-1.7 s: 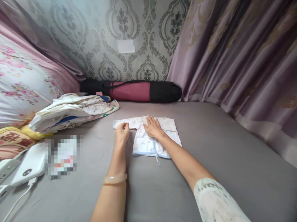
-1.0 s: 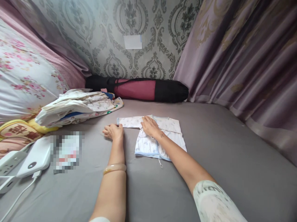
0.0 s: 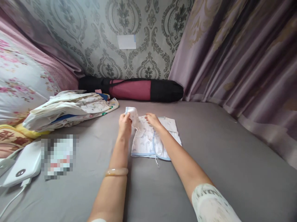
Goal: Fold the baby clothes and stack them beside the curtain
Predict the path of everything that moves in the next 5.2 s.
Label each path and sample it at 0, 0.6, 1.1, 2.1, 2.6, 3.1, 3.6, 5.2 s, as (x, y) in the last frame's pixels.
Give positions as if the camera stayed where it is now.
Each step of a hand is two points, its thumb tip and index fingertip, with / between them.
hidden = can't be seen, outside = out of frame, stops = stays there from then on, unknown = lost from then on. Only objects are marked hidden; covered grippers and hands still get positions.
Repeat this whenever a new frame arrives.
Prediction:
left hand: (130, 112)/(129, 114) (137, 118)/(138, 116) (143, 129)/(145, 122) (138, 126)/(141, 123) (144, 128)/(149, 124) (147, 130)/(150, 126) (153, 136)/(154, 129) (138, 157)/(140, 157)
right hand: (146, 116)/(143, 114) (156, 121)/(154, 118) (164, 123)/(163, 118) (143, 122)/(143, 116) (150, 126)/(150, 120) (159, 124)/(162, 119) (167, 135)/(166, 126) (182, 162)/(177, 162)

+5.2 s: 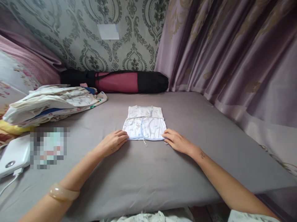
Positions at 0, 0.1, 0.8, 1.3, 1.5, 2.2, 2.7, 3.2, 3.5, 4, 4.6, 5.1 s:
white baby shirt with blue trim: (145, 123) (145, 123) (145, 122) (145, 119) (145, 117) (145, 113) stops
left hand: (127, 139)/(130, 140) (128, 139)/(129, 141) (124, 135)/(131, 133) (128, 130)/(130, 130) (129, 122)/(131, 121) (132, 108)/(133, 107) (132, 108)/(130, 109) (130, 107)/(130, 108) (130, 105)/(130, 107) (130, 107)/(130, 106) (141, 109)/(142, 107) (144, 112)/(143, 109)
right hand: (166, 139)/(162, 140) (166, 139)/(162, 141) (169, 138)/(160, 137) (166, 130)/(161, 129) (165, 124)/(160, 121) (161, 111)/(157, 107) (160, 110)/(159, 109) (161, 108)/(160, 107) (161, 107)/(160, 107) (161, 108)/(160, 107) (152, 108)/(149, 104) (146, 113)/(144, 108)

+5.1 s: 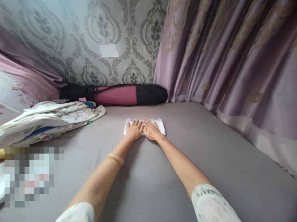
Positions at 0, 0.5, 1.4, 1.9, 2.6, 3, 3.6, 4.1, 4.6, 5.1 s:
left hand: (143, 126)/(142, 122) (143, 126)/(141, 122) (135, 127)/(129, 121) (135, 125)/(130, 120) (138, 128)/(134, 124) (143, 124)/(142, 120) (142, 125)/(141, 121) (140, 124)/(137, 120) (137, 124)/(132, 121) (133, 125)/(128, 121)
right hand: (145, 128)/(143, 122) (145, 126)/(146, 121) (155, 125)/(159, 120) (155, 124)/(158, 119) (150, 126)/(153, 120) (145, 125)/(145, 120) (145, 125)/(144, 120) (146, 125)/(146, 120) (149, 125)/(150, 120) (155, 124)/(158, 119)

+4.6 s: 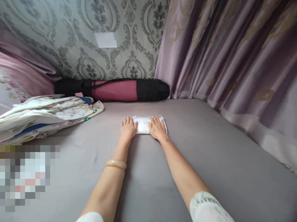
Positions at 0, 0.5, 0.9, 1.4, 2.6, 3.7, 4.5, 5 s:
left hand: (137, 122)/(132, 118) (133, 123)/(128, 119) (132, 120)/(128, 116) (131, 122)/(130, 118) (123, 120)/(126, 116) (119, 120)/(121, 116) (141, 122)/(141, 119) (141, 122)/(140, 118)
right hand: (150, 123)/(151, 118) (156, 122)/(159, 117) (155, 120)/(158, 114) (151, 121)/(153, 116) (134, 124)/(135, 118) (122, 129)/(124, 120) (145, 124)/(144, 118) (145, 124)/(146, 118)

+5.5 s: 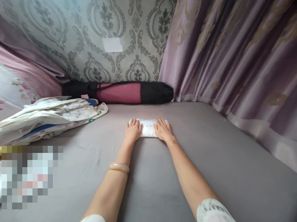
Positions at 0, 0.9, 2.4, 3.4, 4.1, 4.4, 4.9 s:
left hand: (142, 125)/(140, 120) (134, 121)/(136, 121) (127, 136)/(132, 136) (145, 130)/(145, 123) (144, 130)/(142, 124) (142, 128)/(138, 123) (135, 127)/(132, 122)
right hand: (154, 124)/(156, 120) (162, 123)/(160, 122) (169, 138)/(161, 136) (147, 132)/(145, 123) (149, 130)/(148, 124) (152, 128)/(154, 120) (157, 126)/(160, 120)

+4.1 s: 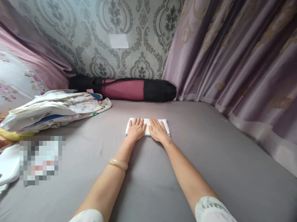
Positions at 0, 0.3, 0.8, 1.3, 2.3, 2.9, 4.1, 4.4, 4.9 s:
left hand: (145, 125)/(143, 120) (143, 124)/(140, 119) (137, 123)/(134, 118) (135, 121)/(132, 116) (127, 118)/(130, 114) (125, 118)/(128, 114) (145, 126)/(146, 121) (147, 124)/(147, 119) (143, 123)/(141, 118)
right hand: (150, 126)/(150, 120) (153, 124)/(156, 117) (158, 123)/(162, 117) (156, 122)/(158, 117) (141, 124)/(142, 118) (130, 123)/(133, 117) (147, 127)/(146, 120) (150, 124)/(150, 119) (154, 123)/(157, 118)

